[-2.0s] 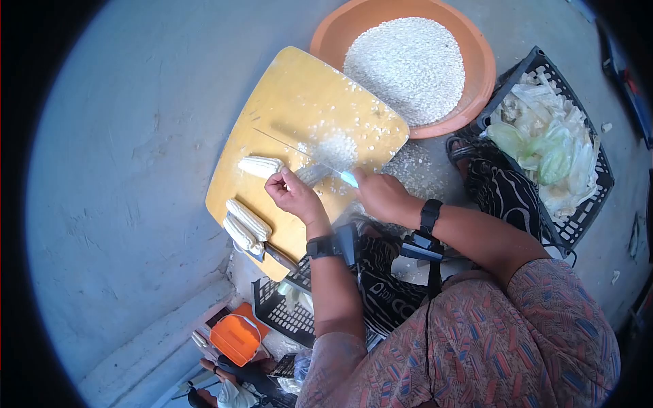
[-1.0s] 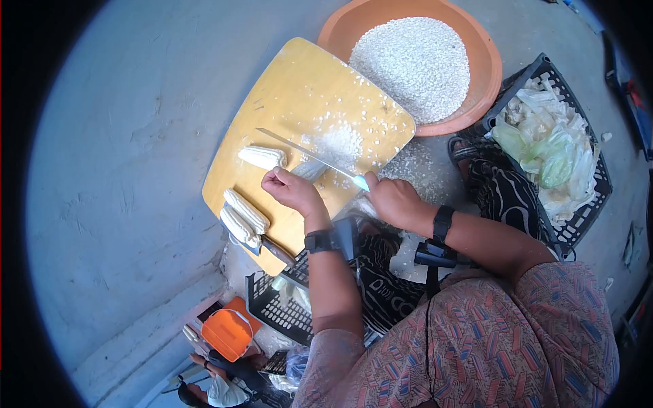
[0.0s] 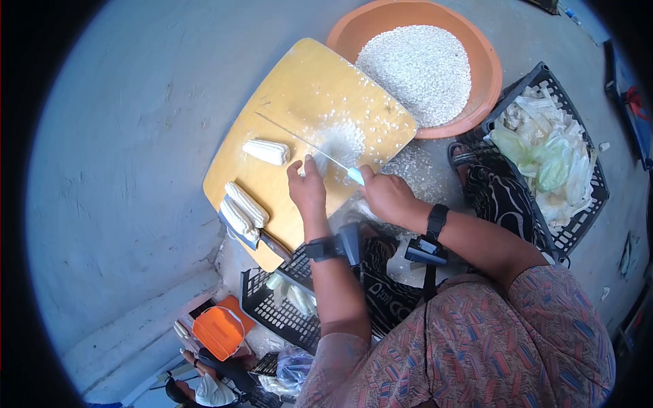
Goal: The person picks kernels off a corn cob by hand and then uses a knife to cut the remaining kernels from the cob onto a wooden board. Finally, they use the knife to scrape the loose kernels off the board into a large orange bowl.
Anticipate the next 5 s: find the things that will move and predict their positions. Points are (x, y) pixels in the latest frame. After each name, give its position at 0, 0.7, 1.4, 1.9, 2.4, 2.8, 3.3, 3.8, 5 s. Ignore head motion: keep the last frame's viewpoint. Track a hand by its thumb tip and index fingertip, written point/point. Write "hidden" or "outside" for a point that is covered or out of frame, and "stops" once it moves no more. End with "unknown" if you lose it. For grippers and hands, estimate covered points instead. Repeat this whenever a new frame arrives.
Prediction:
long knife with light blue handle: (314, 148) (332, 151) (353, 163) (353, 132) (332, 180) (376, 110) (325, 165) (311, 166) (302, 152)
partly stripped white corn cob: (314, 164) (281, 176) (282, 174) (289, 173) (283, 181) (295, 166) (302, 164) (304, 161) (306, 158)
left hand: (307, 158)/(303, 165) (273, 181)/(282, 176) (294, 176)/(275, 167) (293, 173)/(278, 168) (286, 179)/(274, 175) (296, 169)/(281, 165) (294, 158)/(289, 159) (285, 159)/(290, 164) (286, 152)/(291, 159)
right hand: (365, 188)/(370, 181) (374, 190)/(380, 177) (399, 196)/(404, 187) (398, 173)/(405, 163) (373, 211)/(378, 201) (402, 161)/(408, 147) (378, 208)/(381, 193) (371, 204)/(375, 194) (359, 183)/(361, 176)

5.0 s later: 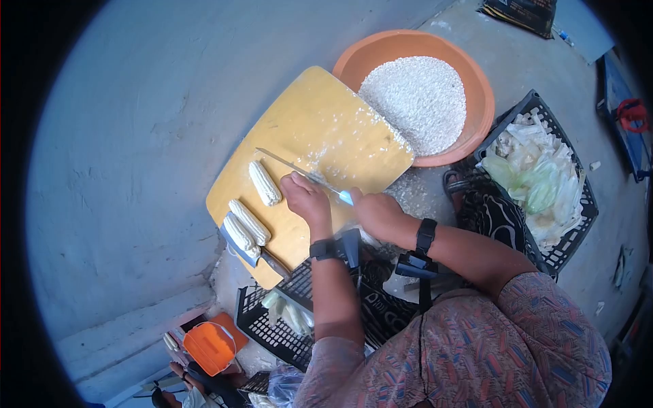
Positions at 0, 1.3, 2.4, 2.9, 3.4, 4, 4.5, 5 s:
long knife with light blue handle: (308, 175) (305, 164) (298, 183) (317, 181) (311, 170) (323, 181) (314, 172) (317, 174)
left hand: (294, 174)/(298, 181) (289, 177)/(294, 184) (289, 186)/(290, 191) (312, 178)/(311, 181) (328, 176)/(320, 178) (307, 177)/(304, 183) (305, 175)/(303, 180) (287, 184)/(291, 190)
right hand: (360, 206)/(362, 200) (348, 190)/(349, 188) (351, 211)/(351, 205) (366, 218)/(370, 209) (362, 210)/(364, 201) (374, 219)/(376, 210) (363, 206)/(365, 203) (364, 207)/(367, 201)

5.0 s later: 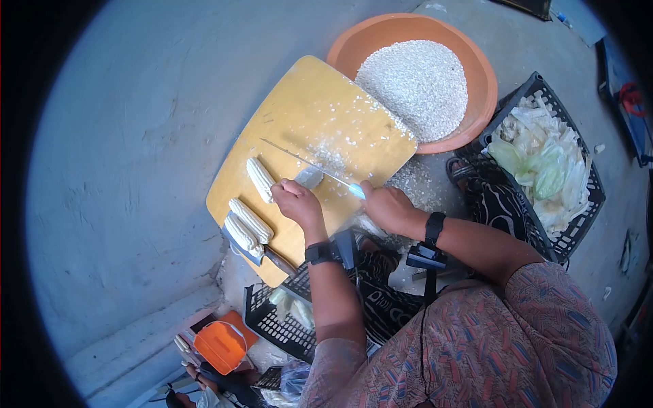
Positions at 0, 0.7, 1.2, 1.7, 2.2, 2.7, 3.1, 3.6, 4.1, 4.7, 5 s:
long knife with light blue handle: (316, 167) (309, 165) (343, 175) (327, 174) (321, 166) (319, 161) (329, 183) (315, 160) (319, 181) (302, 165) (313, 177)
partly stripped white corn cob: (306, 180) (312, 175) (318, 171) (312, 175) (311, 174) (305, 174) (305, 173) (307, 163) (300, 176) stops
left hand: (285, 180)/(291, 186) (306, 170)/(305, 178) (305, 169)/(305, 177) (298, 174)/(299, 181) (303, 169)/(303, 178) (305, 171)/(293, 173) (301, 172)/(291, 174) (315, 166)/(306, 168) (304, 179)/(288, 175) (306, 176)/(294, 174) (301, 179)/(287, 176)
right hand: (367, 200)/(370, 193) (363, 199)/(365, 191) (393, 216)/(395, 207) (380, 213)/(383, 202) (376, 205)/(376, 198) (369, 200)/(374, 192) (388, 225)/(395, 215) (367, 200)/(371, 191) (376, 220)/(380, 209) (356, 196)/(353, 186) (372, 214)/(370, 204)

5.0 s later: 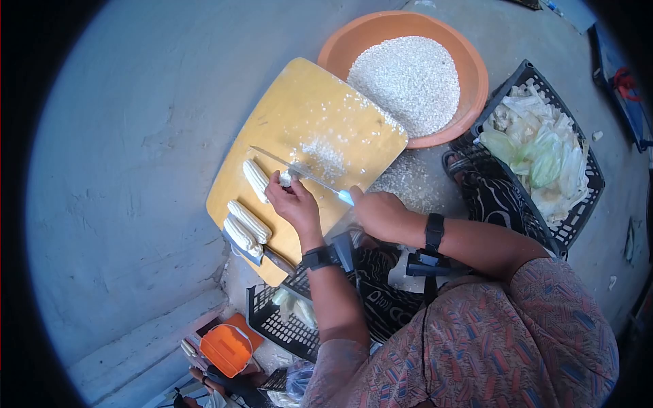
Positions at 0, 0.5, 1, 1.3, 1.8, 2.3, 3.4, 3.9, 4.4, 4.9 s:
long knife with light blue handle: (305, 174) (313, 190) (290, 176) (303, 184) (290, 177) (308, 183) (308, 190) (296, 183) (306, 175) (327, 183)
partly stripped white corn cob: (293, 174) (298, 183) (298, 183) (298, 184) (297, 185) (297, 183) (297, 185) (303, 188) (316, 187) (318, 186)
left hand: (294, 178)/(280, 175) (286, 178)/(284, 184) (287, 181)/(285, 186) (289, 182)/(286, 187) (287, 184)/(285, 188) (287, 182)/(286, 186) (281, 185)/(285, 190) (278, 187)/(283, 192) (294, 177)/(299, 181) (297, 179)/(302, 181)
right hand: (364, 208)/(362, 199) (378, 225)/(376, 216) (340, 202)/(341, 197) (357, 219)/(357, 207) (341, 202)/(341, 196) (365, 213)/(366, 208) (364, 221)/(366, 210) (356, 211)/(355, 204) (356, 206)/(359, 198) (378, 221)/(381, 211)

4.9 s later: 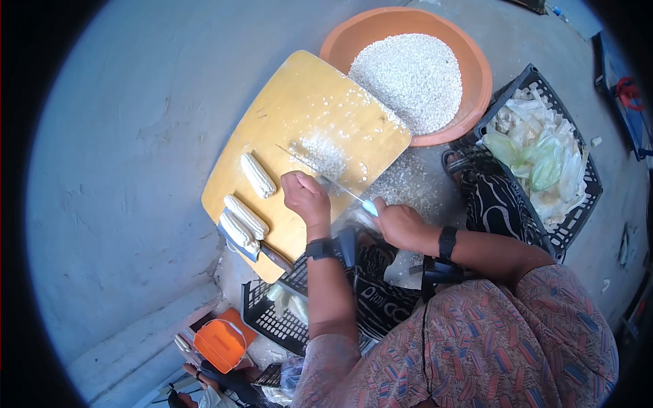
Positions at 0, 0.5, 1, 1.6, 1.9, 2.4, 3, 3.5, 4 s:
long knife with light blue handle: (329, 180) (315, 165) (323, 178) (316, 178) (328, 193) (307, 180) (328, 184) (311, 169) (324, 192)
partly stripped white corn cob: (319, 183) (307, 186) (306, 187) (307, 187) (311, 187) stops
left hand: (299, 175)/(303, 177) (281, 179)/(287, 191) (282, 182)/(286, 195) (295, 180)/(292, 187) (298, 181)/(299, 189) (302, 180)/(305, 188) (308, 177)/(309, 186) (301, 183)/(299, 191) (299, 188)/(296, 191)
right hand: (379, 219)/(382, 210) (363, 204)/(368, 197) (371, 218)/(374, 210) (372, 215)/(375, 205) (387, 231)/(390, 218) (363, 213)/(363, 201) (383, 223)/(387, 213) (362, 195)/(360, 190) (384, 225)/(389, 214)

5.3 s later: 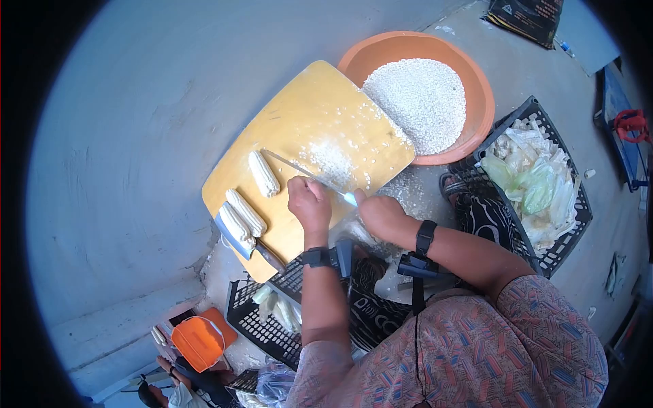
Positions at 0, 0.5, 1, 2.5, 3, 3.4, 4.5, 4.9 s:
long knife with light blue handle: (313, 177) (340, 186) (302, 164) (326, 167) (332, 214) (346, 163) (367, 142) (350, 135)
partly stripped white corn cob: (319, 186) (301, 172) (296, 174) (300, 178) (262, 195) (270, 190) (272, 189) (277, 183)
left hand: (310, 180)/(309, 186) (308, 173)/(307, 178) (307, 172)/(306, 176) (306, 171)/(301, 178) (243, 199)/(250, 205) (251, 193)/(257, 200) (250, 191)/(257, 198) (255, 184)/(261, 192)
right hand: (364, 208)/(366, 203) (382, 221)/(388, 213) (347, 193)/(352, 184) (363, 201)/(368, 189) (378, 242)/(378, 230) (384, 209)/(388, 197) (401, 185)/(407, 176) (385, 180)/(390, 168)

